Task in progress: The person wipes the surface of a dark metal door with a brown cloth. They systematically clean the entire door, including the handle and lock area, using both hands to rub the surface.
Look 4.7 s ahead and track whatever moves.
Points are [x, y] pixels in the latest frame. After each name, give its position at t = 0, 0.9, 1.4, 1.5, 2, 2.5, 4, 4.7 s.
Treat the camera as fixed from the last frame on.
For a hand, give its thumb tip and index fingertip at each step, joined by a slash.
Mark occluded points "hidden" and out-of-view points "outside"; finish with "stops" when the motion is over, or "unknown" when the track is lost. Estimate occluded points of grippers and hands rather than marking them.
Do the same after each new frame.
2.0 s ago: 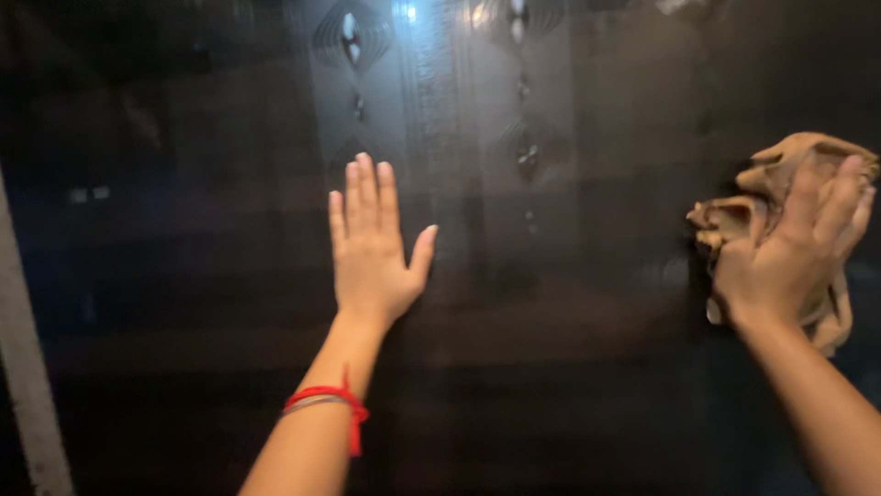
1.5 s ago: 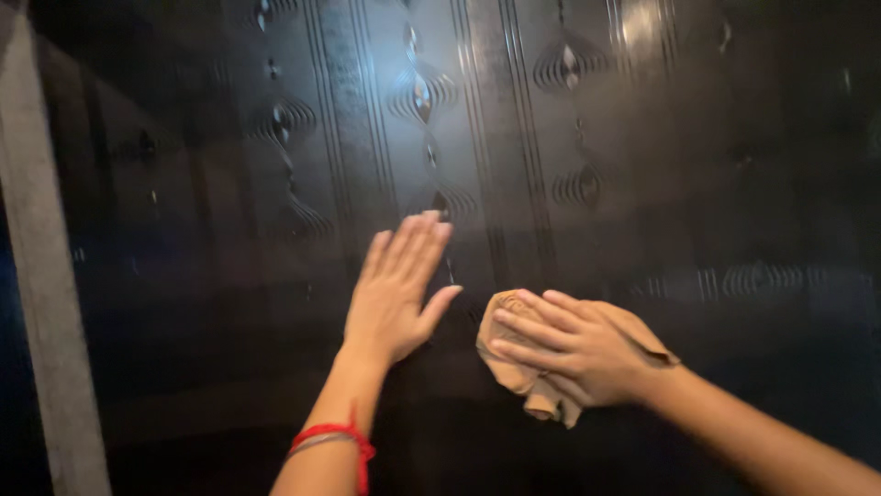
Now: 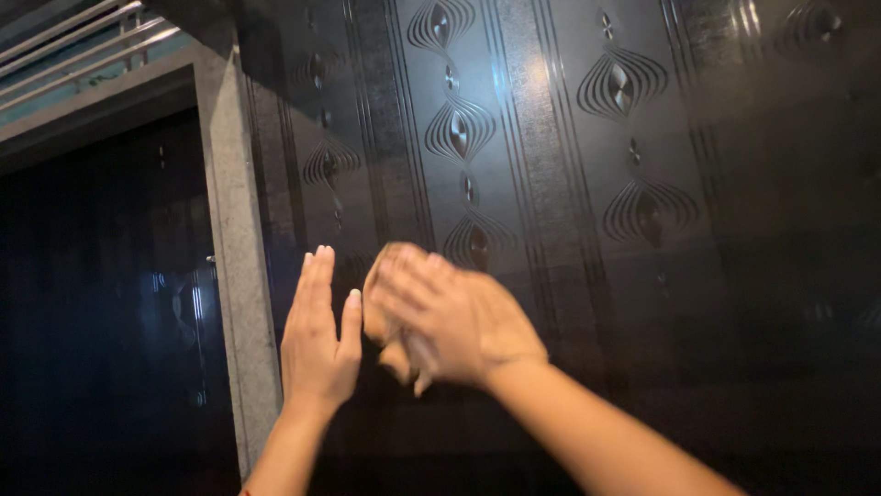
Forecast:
brown cloth: [443, 316] outside outside outside outside outside outside outside
left hand: [353, 294]/[324, 247] [724, 277]/[655, 238] [860, 224]/[778, 179] [867, 206]/[783, 162] outside outside outside outside
right hand: [417, 342]/[383, 289] outside outside outside outside outside outside outside

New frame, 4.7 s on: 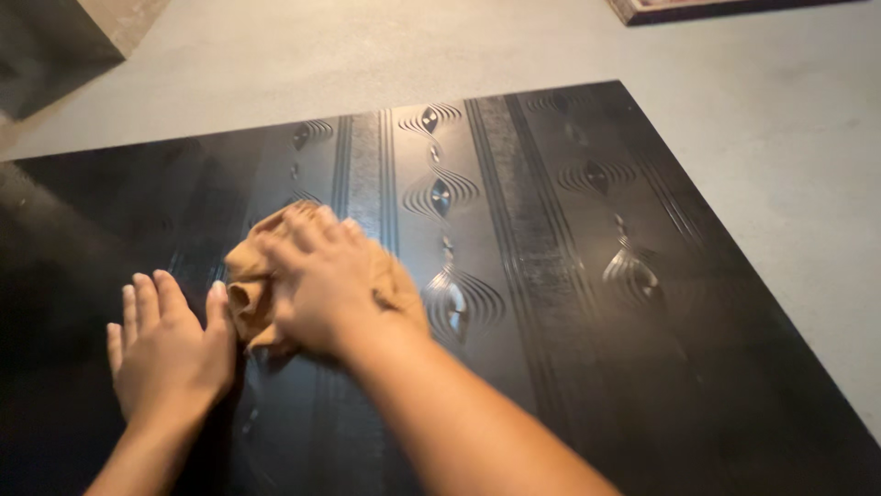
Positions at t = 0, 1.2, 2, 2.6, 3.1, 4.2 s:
brown cloth: [314, 281] [514, 420] [501, 429] [638, 149] [497, 146] [555, 176]
left hand: [218, 293]/[151, 272] [347, 306]/[321, 263] [360, 300]/[348, 248] [332, 225]/[318, 182] [304, 199]/[283, 176] [540, 165]/[511, 112]
right hand: [280, 288]/[263, 238] [479, 442]/[428, 387] [441, 450]/[388, 378] [619, 162]/[625, 98] [438, 135]/[442, 88] [491, 137]/[486, 124]

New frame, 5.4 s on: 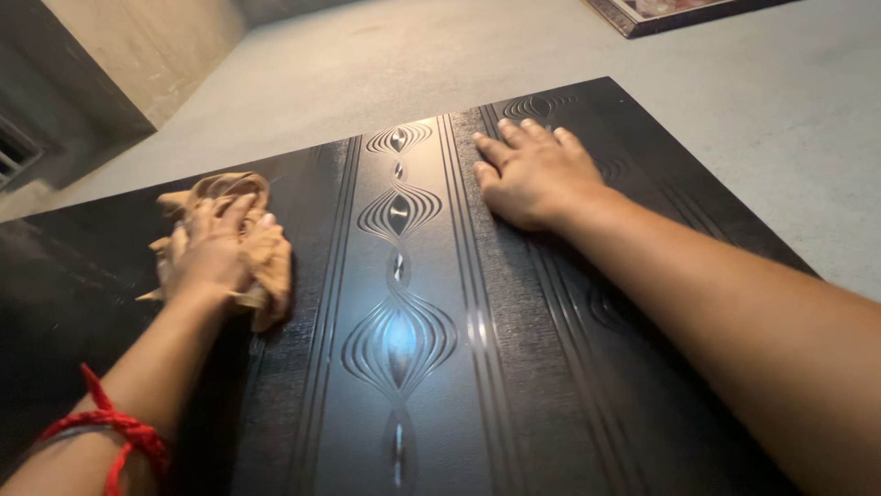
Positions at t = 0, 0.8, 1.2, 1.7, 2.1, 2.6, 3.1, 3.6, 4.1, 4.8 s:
brown cloth: [227, 248] [58, 262] [17, 318] [36, 438] outside outside outside outside outside hidden
left hand: [274, 221]/[248, 194] [76, 248]/[79, 213] [34, 301]/[37, 260] [42, 416]/[60, 348] outside outside outside outside outside unknown
right hand: [479, 164]/[481, 128] [310, 190]/[326, 154] [253, 229]/[277, 186] [169, 330]/[183, 273] [85, 393]/[114, 319] outside outside/[14, 310] outside outside unknown

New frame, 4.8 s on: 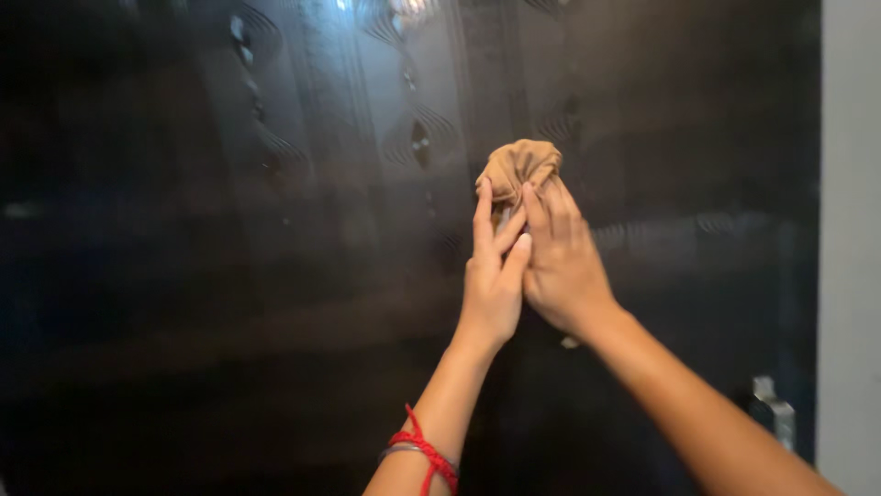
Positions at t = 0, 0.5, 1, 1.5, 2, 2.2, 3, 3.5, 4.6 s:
brown cloth: [523, 200] [715, 378] outside outside outside outside outside outside outside
left hand: [522, 234]/[480, 184] [692, 403]/[688, 379] outside outside outside outside outside outside outside
right hand: [524, 253]/[533, 187] [706, 415]/[706, 364] outside outside outside outside outside outside outside

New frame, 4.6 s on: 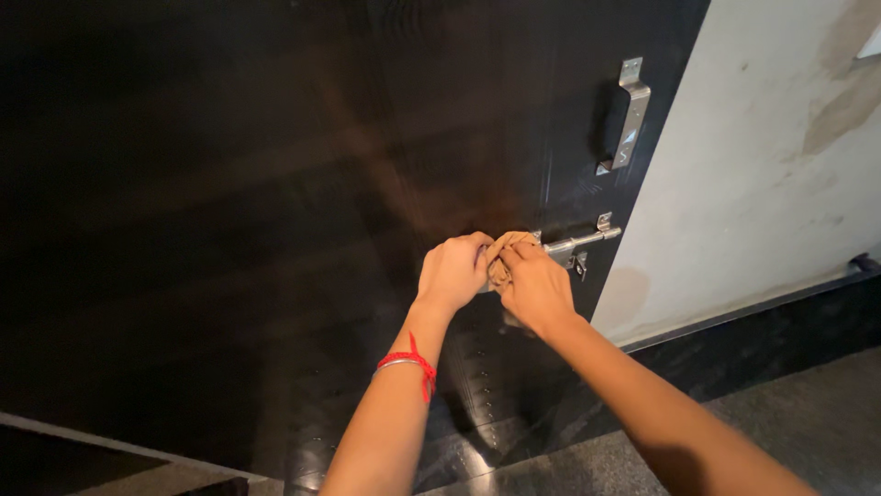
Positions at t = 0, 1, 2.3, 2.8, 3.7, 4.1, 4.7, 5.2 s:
brown cloth: [511, 262] [595, 257] [585, 246] [575, 265] [514, 287] [576, 283] [549, 301] [508, 304]
left hand: [487, 250]/[489, 246] [520, 283]/[516, 270] [483, 275]/[487, 278] [473, 278]/[476, 282] [471, 284]/[474, 289] [502, 291]/[507, 295] [508, 293]/[510, 298] [478, 287]/[479, 292]
right hand: [510, 278]/[504, 256] [605, 276]/[596, 241] [593, 253]/[589, 222] [602, 255]/[591, 229] [547, 291]/[531, 261] [592, 291]/[599, 259] [558, 294]/[567, 293] [509, 282]/[499, 286]

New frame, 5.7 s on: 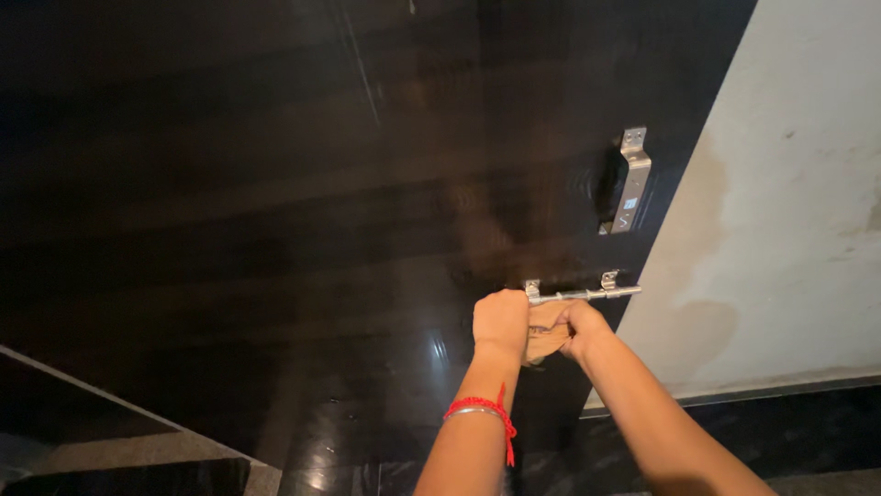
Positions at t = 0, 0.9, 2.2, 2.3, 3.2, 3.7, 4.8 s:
brown cloth: [548, 331] [547, 341] [608, 285] [622, 260] [553, 184] [555, 163] [552, 184]
left hand: [513, 312]/[516, 314] [510, 328]/[515, 323] [512, 299]/[498, 296] [508, 293]/[493, 287] [552, 79]/[535, 101] [508, 101]/[500, 123] [522, 133]/[513, 146]
right hand: [558, 313]/[549, 301] [553, 321]/[538, 313] [629, 261]/[629, 249] [653, 229]/[659, 213] [553, 140]/[581, 132] [566, 143]/[572, 131] [574, 186]/[561, 157]

